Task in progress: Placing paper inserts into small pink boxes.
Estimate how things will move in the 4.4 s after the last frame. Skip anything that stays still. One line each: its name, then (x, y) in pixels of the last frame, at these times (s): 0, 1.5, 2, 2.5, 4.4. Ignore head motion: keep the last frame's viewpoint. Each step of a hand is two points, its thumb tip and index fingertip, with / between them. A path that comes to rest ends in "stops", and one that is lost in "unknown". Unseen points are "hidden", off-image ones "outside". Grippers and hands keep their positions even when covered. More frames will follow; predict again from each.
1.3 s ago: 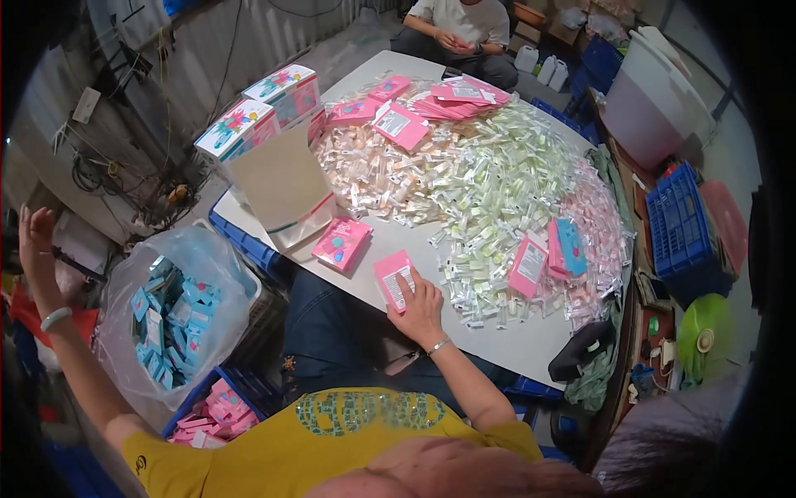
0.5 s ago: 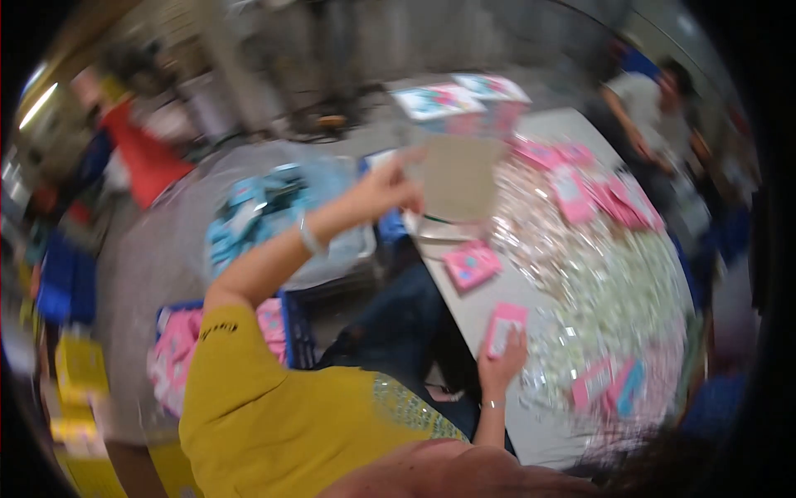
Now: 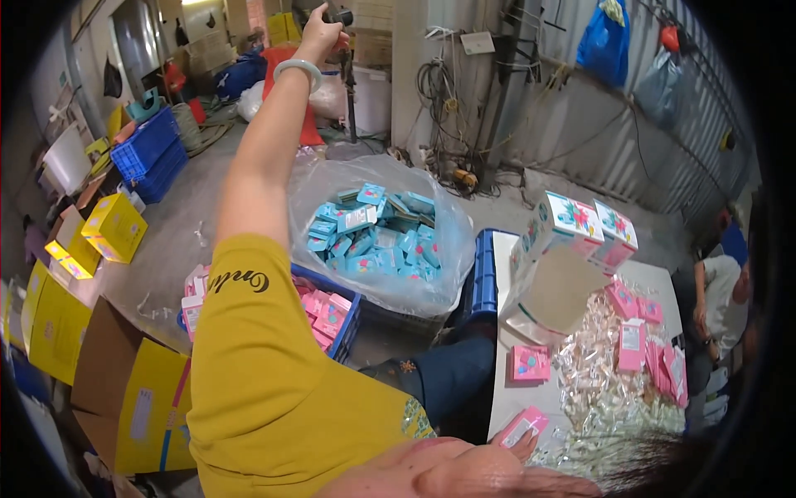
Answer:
left hand: (340, 27)/(325, 8) (609, 25)/(622, 1) unknown

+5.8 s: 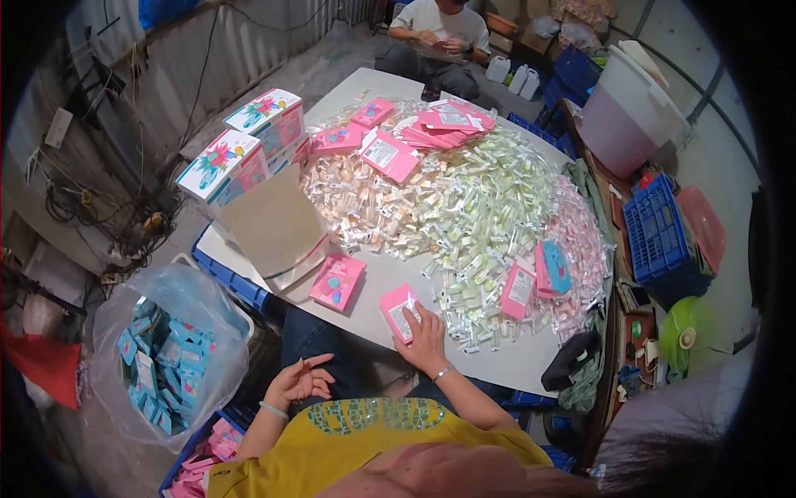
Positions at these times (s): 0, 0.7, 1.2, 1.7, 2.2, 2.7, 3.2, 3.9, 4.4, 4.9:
small pink paper box: (400, 312) (356, 334) (346, 350) (355, 351) (308, 364) (270, 373) (291, 343) (308, 341) (308, 365) (311, 366)
left hand: (301, 360)/(330, 359) (359, 357)/(372, 329) (350, 370)/(362, 340) (363, 376)/(373, 346) (317, 385)/(325, 355) (282, 388)/(288, 363) (294, 370)/(311, 333) (300, 360)/(320, 316) (301, 383)/(318, 346) (312, 380)/(321, 350)
right hand: (397, 338)/(405, 311) (354, 373)/(365, 336) (388, 263)/(391, 232) (345, 294)/(312, 254) (104, 265)/(46, 276) unknown

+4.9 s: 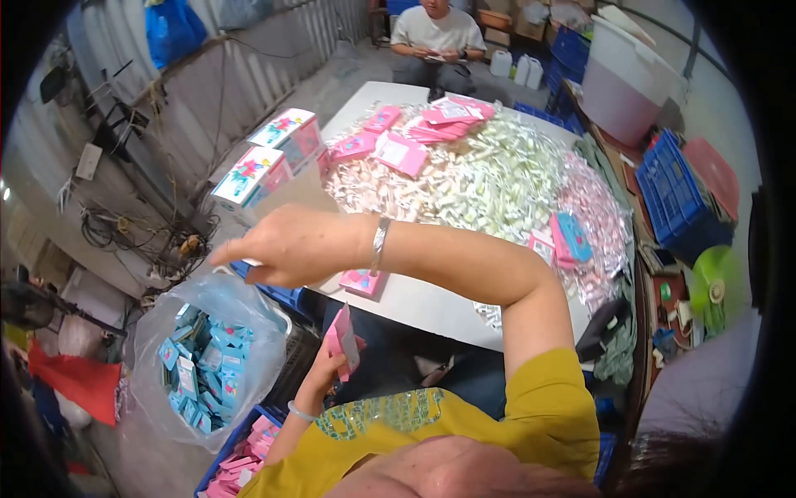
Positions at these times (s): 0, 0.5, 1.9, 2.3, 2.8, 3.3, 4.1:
small pink paper box: (342, 342) (335, 345) (428, 270) (422, 291) (423, 306) (422, 355) (390, 354)
left hand: (343, 354)/(353, 331) (338, 363)/(340, 325) (414, 295)/(422, 254) (430, 324)/(420, 278) (436, 332)/(404, 275) (406, 373)/(423, 351) (384, 367)/(403, 351)
right hand: (255, 282)/(223, 267) (139, 44)/(121, 19) (459, 283)/(446, 281) (448, 312)/(437, 308) (447, 321)/(447, 304) (438, 337)/(434, 331) (482, 276)/(480, 266)

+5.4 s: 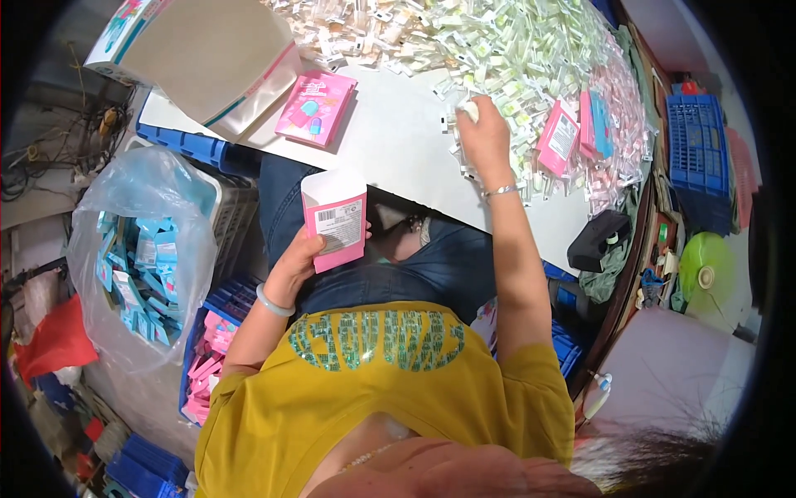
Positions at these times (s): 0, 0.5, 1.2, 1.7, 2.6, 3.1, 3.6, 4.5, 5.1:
small pink paper box: (336, 223) (320, 226) (333, 217) (331, 223) (357, 222) (361, 226) (353, 226) (372, 234) (418, 252)
handful of small wrapped tubes: (468, 110) (412, 98) (403, 77) (420, 77) (487, 172) (599, 189) (563, 214) (591, 221) (465, 191)
left hand: (319, 239)/(354, 209) (305, 247)/(339, 213) (302, 226)/(352, 206) (291, 229)/(352, 209) (313, 193)/(373, 198) (316, 199)/(375, 205) (310, 201)/(369, 206) (330, 203)/(390, 215) (386, 213)/(437, 234)
right hand: (456, 114)/(465, 103) (424, 101)/(414, 85) (413, 82)/(408, 73) (417, 77)/(422, 68) (506, 160)/(491, 136) (592, 182)/(601, 190) (558, 205)/(571, 213) (593, 201)/(589, 196) (480, 162)/(454, 163)

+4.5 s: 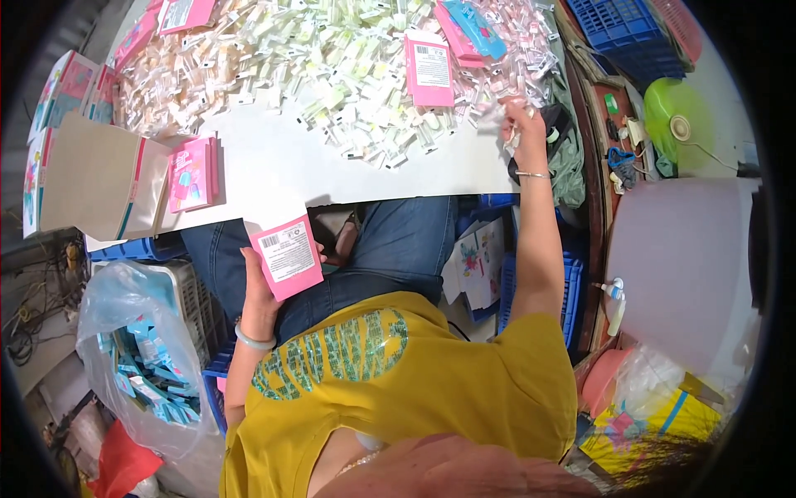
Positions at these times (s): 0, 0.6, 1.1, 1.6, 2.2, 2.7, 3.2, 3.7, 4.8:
small pink paper box: (286, 253) (327, 250) (312, 248) (308, 253) (318, 268) (316, 276) (312, 282) stops
handful of small wrapped tubes: (516, 127) (321, 176) (331, 183) (312, 218) hidden hidden hidden hidden hidden
left hand: (233, 246)/(299, 227) (277, 231)/(348, 222) (267, 236)/(340, 218) (259, 252)/(334, 221) (290, 264)/(316, 240) (309, 283)/(299, 249) (303, 278)/(298, 264) stops
right hand: (507, 106)/(501, 103) (314, 143)/(302, 156) (312, 207)/(312, 195) (324, 208)/(319, 203) (327, 246)/(323, 232) (333, 262)/(323, 250) (329, 270)/(312, 256) (335, 265)/(327, 249) (335, 266)/(328, 256)

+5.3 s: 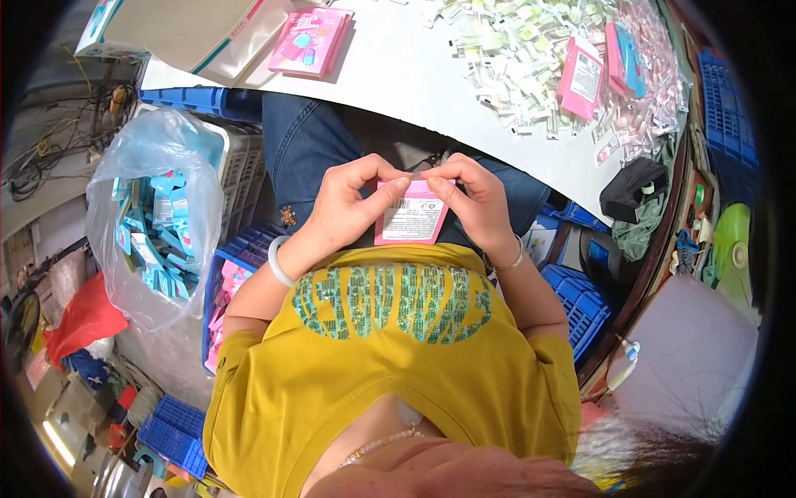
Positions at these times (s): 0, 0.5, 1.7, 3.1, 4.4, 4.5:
small pink paper box: (413, 213) (411, 215) (323, 33) (305, 34) stops
left hand: (402, 186)/(400, 182) (396, 194)/(395, 186) (277, 96)/(271, 80) (412, 105)/(438, 77) unknown
right hand: (431, 185)/(425, 182) (431, 195)/(423, 184) (356, 58)/(333, 37) (450, 120)/(444, 90) (593, 121)/(598, 114) (582, 121)/(585, 112)

